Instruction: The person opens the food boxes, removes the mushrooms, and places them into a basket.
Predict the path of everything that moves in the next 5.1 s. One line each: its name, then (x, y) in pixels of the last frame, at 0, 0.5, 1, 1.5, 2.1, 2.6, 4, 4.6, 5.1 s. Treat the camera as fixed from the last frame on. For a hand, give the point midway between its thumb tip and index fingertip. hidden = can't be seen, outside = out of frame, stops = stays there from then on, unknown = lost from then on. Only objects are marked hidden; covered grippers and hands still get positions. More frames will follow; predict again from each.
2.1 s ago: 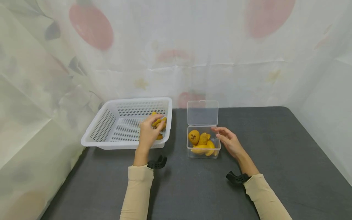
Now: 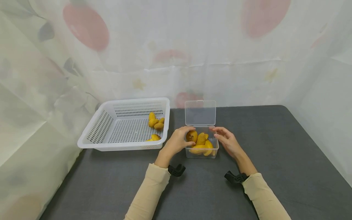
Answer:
yellow mushroom with dark-spotted end: (192, 136) (192, 136) (191, 133) (190, 130) (188, 128) (177, 123) (152, 120) (150, 129) (150, 129)
left hand: (192, 137) (192, 136) (191, 134) (189, 131) (186, 129) (174, 124) (150, 120) (156, 121) (163, 121)

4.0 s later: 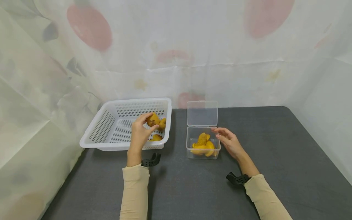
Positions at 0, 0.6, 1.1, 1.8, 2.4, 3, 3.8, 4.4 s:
yellow mushroom with dark-spotted end: (153, 120) (152, 130) stops
left hand: (152, 120) (158, 121) (165, 122) (176, 124) (190, 131) (198, 137) (194, 140) (192, 137)

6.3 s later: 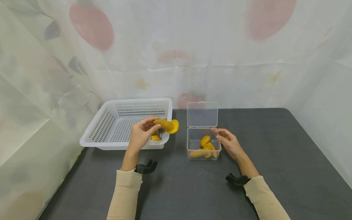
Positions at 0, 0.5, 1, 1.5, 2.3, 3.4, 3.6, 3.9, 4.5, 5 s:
yellow mushroom with wide cap: (167, 125) (157, 123) (158, 130) stops
yellow mushroom with long stem: (201, 153) (201, 153) (201, 153) (201, 153) (201, 153) (201, 153) (201, 153) (202, 152) (203, 150) (207, 145)
left hand: (155, 123) (145, 120) (144, 121) (153, 123) (181, 134) (206, 142) (206, 144) (206, 147) (207, 147) (207, 139)

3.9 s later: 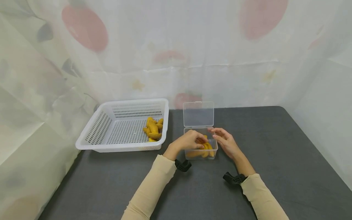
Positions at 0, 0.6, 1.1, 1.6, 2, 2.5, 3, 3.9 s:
yellow mushroom with long stem: (199, 152) (200, 150) (203, 145) (202, 138) (199, 135) (191, 132) (180, 129) (149, 124)
left hand: (203, 146) (204, 146) (203, 138) (201, 130) (195, 125) (185, 123) (171, 120) (138, 116)

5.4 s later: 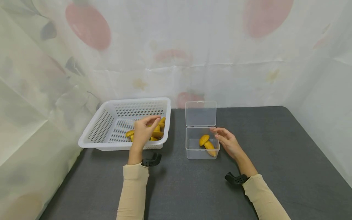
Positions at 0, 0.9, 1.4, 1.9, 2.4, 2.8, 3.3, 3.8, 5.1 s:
yellow mushroom with tapered stem: (208, 145) (208, 145) (208, 145) (208, 145) (209, 145) (210, 146) (210, 143) (209, 141) (205, 135)
left hand: (156, 118) (183, 127) (199, 137) (206, 139) (203, 139) (203, 141) (205, 138) (203, 136) (197, 131)

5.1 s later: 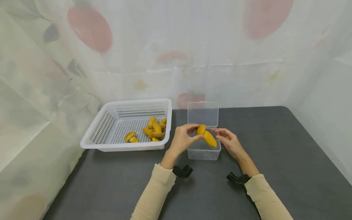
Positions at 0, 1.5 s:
yellow mushroom with tapered stem: (207, 136) (161, 122)
left hand: (198, 132) (149, 120)

